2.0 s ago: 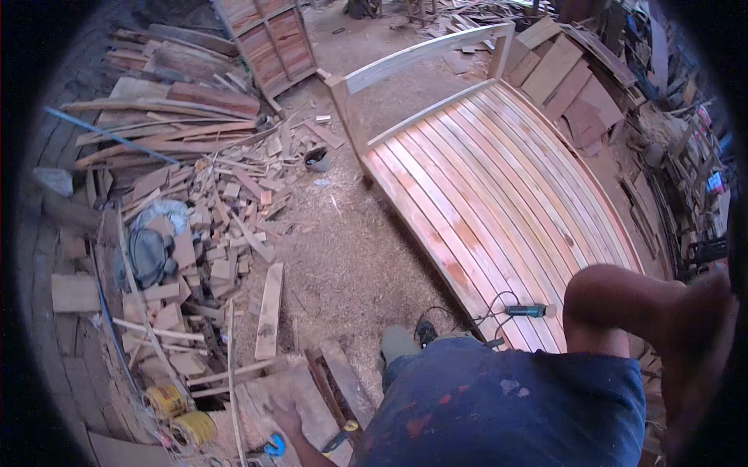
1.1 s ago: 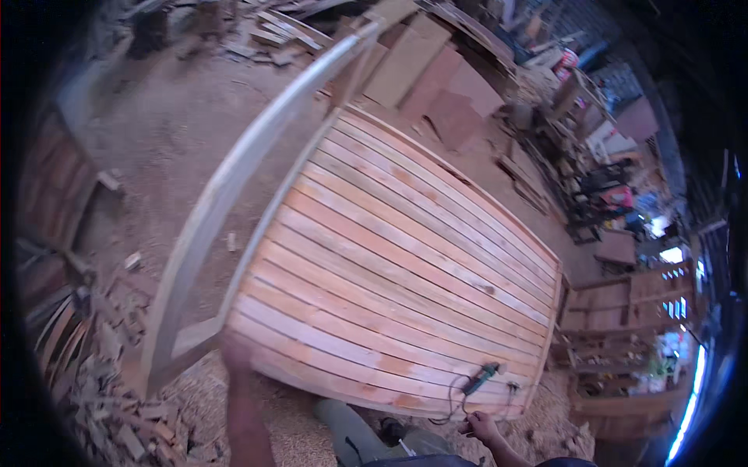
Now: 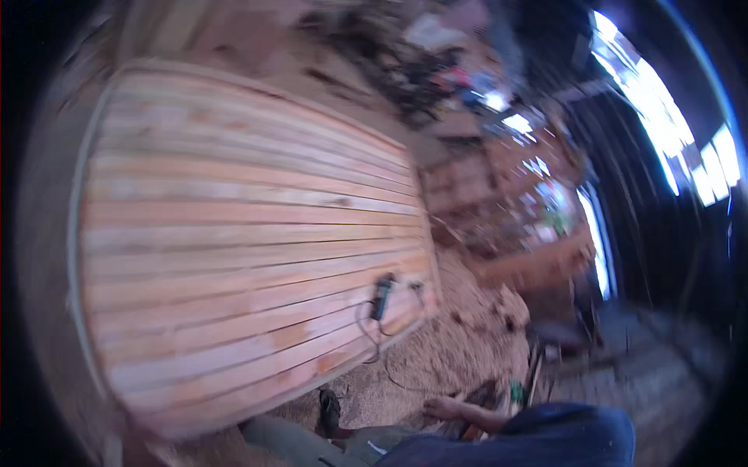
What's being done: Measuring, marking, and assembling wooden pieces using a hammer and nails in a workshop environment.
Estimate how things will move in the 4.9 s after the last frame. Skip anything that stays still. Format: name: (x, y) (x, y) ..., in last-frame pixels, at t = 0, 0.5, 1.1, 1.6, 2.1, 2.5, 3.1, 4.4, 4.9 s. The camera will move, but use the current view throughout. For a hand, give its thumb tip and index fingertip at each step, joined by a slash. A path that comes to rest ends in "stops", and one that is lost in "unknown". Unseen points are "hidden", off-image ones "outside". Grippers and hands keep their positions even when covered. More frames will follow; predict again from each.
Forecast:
long pale wooden strip: (74, 263) (82, 224) (84, 195) (280, 255) (453, 289) (467, 383) (395, 342) (328, 317) (328, 317)
teal angle grinder: (381, 297) (381, 297) (381, 297) (381, 297) (381, 297) (381, 297) (381, 297) (372, 293) (434, 368)
left hand: (104, 374)/(96, 377) (125, 406)/(118, 409) (116, 355)/(105, 352) (183, 320)/(163, 309) (383, 387)/(365, 364) (423, 393)/(431, 385) (385, 337)/(391, 333) (354, 289)/(342, 283) (419, 376)/(411, 377)
right hand: (421, 412)/(425, 413) (425, 404)/(422, 399) (398, 402)/(397, 405) (400, 401)/(391, 407) (492, 384)/(481, 383) (501, 381)/(490, 379) (493, 397)/(483, 397) (526, 373)/(521, 372) (439, 382)/(431, 385)

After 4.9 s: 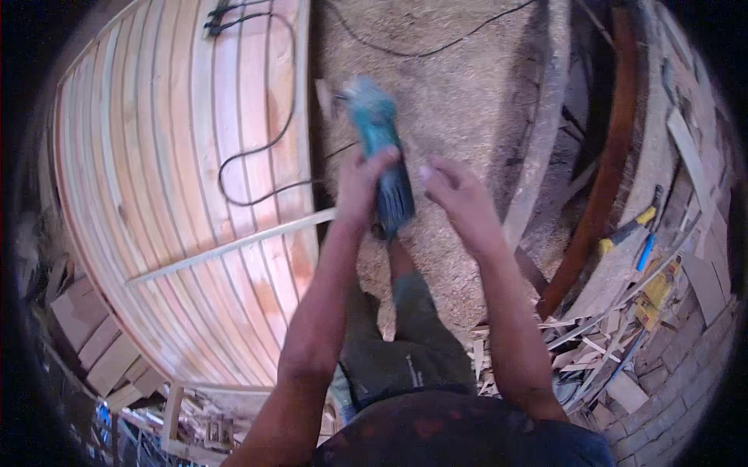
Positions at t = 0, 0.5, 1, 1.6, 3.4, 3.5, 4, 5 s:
teal angle grinder: (380, 152) (487, 209) (456, 212) (422, 243) (403, 239) (403, 239) (404, 238) (334, 255)
left hand: (391, 154)/(389, 151) (483, 194)/(481, 201) (441, 198)/(448, 213) (296, 239)/(287, 224) (304, 235)/(294, 223) (303, 235)/(294, 223) (304, 235)/(294, 223) (365, 281)/(356, 269)
right hand: (424, 174)/(426, 163) (479, 201)/(481, 192) (437, 215)/(453, 209) (408, 246)/(410, 238) (397, 247)/(398, 244) (397, 247)/(398, 245) (397, 244)/(398, 240) (341, 259)/(347, 247)

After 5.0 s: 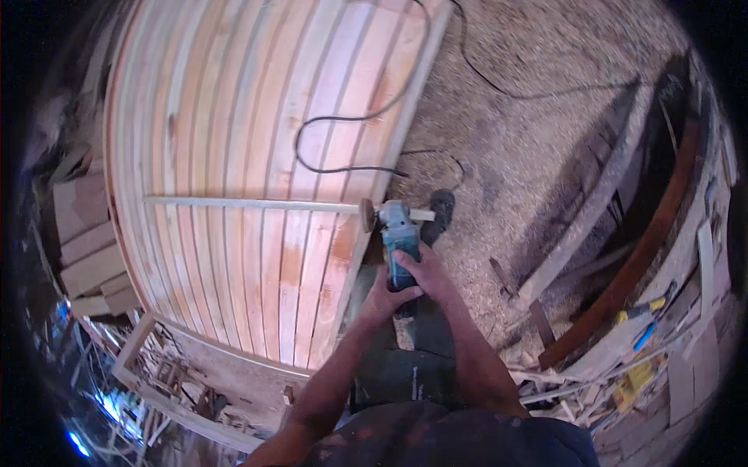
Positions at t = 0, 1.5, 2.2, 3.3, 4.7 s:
long pale wooden strip: (286, 205) (254, 225) (614, 241) (602, 254) (653, 289)
teal angle grinder: (400, 249) (274, 242) hidden hidden hidden
left hand: (412, 283)/(402, 269) (281, 231)/(284, 241) (634, 81)/(615, 83) (599, 256)/(587, 253) (701, 125)/(704, 133)
right hand: (397, 255)/(400, 246) (419, 291)/(427, 278) (541, 357)/(545, 347) (525, 341)/(520, 341) unknown

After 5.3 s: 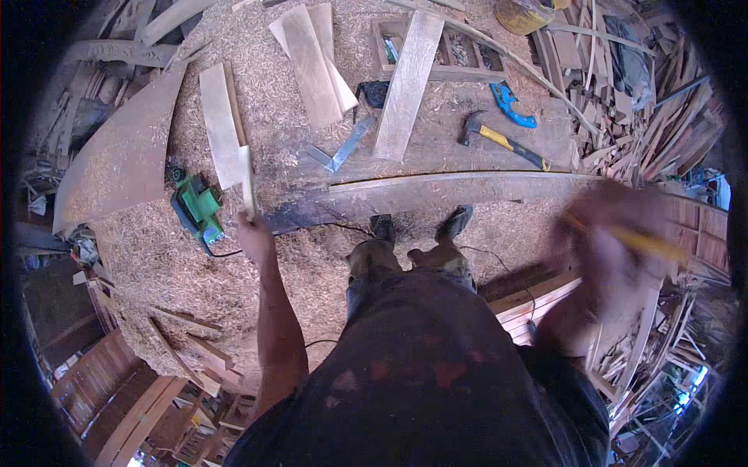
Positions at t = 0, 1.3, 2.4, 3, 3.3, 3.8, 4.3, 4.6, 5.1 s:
yellow pencil: (631, 239) (400, 187) (424, 184) (393, 192) (384, 195) (373, 196) (374, 196) (373, 196) (392, 196)
short wooden strip: (248, 183) (365, 176) (369, 174) (364, 169) stops
left hand: (258, 215)/(253, 210) (333, 194)/(329, 187) (333, 194)/(332, 188) (332, 194)/(332, 188) (332, 194)/(332, 187) (333, 196)/(332, 188) (333, 196)/(332, 189) (332, 196)/(331, 189) (318, 179)/(318, 162)
right hand: (577, 224)/(558, 205) (408, 179)/(399, 165) (414, 184)/(412, 169) (382, 185)/(382, 186) (374, 193)/(373, 184) (369, 200)/(364, 186) (368, 199)/(364, 187) (370, 199)/(364, 186) (384, 198)/(380, 184)

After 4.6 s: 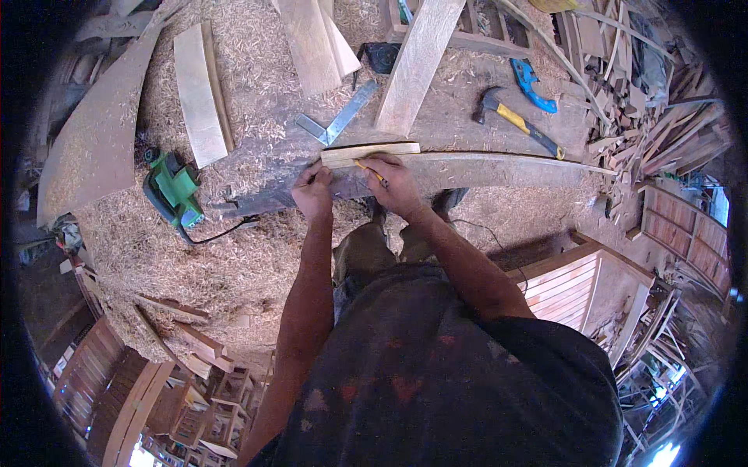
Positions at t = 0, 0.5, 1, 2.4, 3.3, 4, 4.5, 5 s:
long pale wooden strip: (479, 156) (477, 158) (477, 158) (477, 158) (477, 158) (477, 158) (496, 160) (479, 146)
yellow pencil: (372, 173) (393, 174) (372, 153) (369, 149) (363, 186) (709, 209) hidden hidden
metal try square: (338, 124) (336, 123) (302, 147) (346, 153) (344, 150) (261, 166) stops
left hand: (324, 170)/(323, 161) (309, 152)/(309, 132) (286, 179)/(288, 157) (336, 195)/(346, 174) (334, 191)/(346, 173) (323, 192)/(317, 196) (357, 149)/(352, 158) (380, 128)/(371, 138)
right hand: (368, 176)/(362, 161) (385, 175)/(380, 159) (381, 179)/(370, 158) (360, 178)/(363, 164) (361, 189)/(359, 168) (711, 249)/(707, 232) unknown

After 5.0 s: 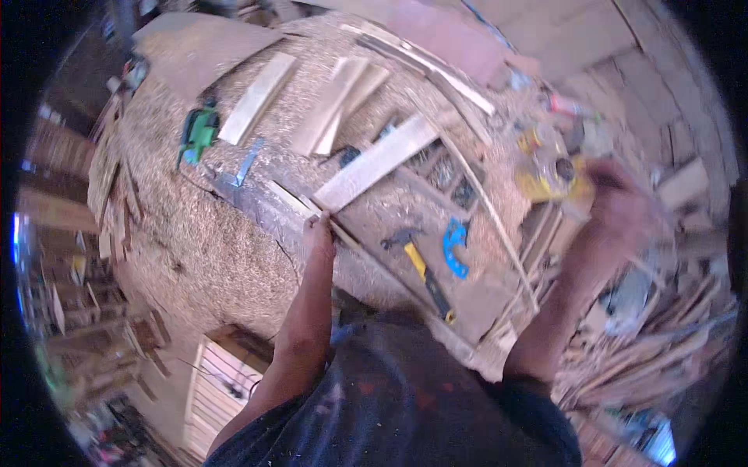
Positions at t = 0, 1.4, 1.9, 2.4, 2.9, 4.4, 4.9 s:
long pale wooden strip: (392, 278) (351, 214) (299, 88) outside (406, 186) (394, 198) (379, 162)
yellow and black claw hammer: (422, 271) (422, 271) (422, 271) (422, 271) (422, 271) hidden (389, 322)
wide pale wooden plank: (376, 163) outside (566, 142) (581, 382) hidden hidden (496, 298)
long thin wooden batten: (485, 204) (591, 392) outside (389, 355) (310, 263) (369, 282) (369, 282)
left hand: (325, 210)/(318, 214) (322, 16)/(345, 11) unknown
right hand: (591, 199)/(592, 182) (547, 391)/(569, 389) (518, 447)/(521, 429) (424, 298)/(411, 284) (379, 284)/(372, 278) (420, 244)/(432, 231) (379, 310)/(392, 297)

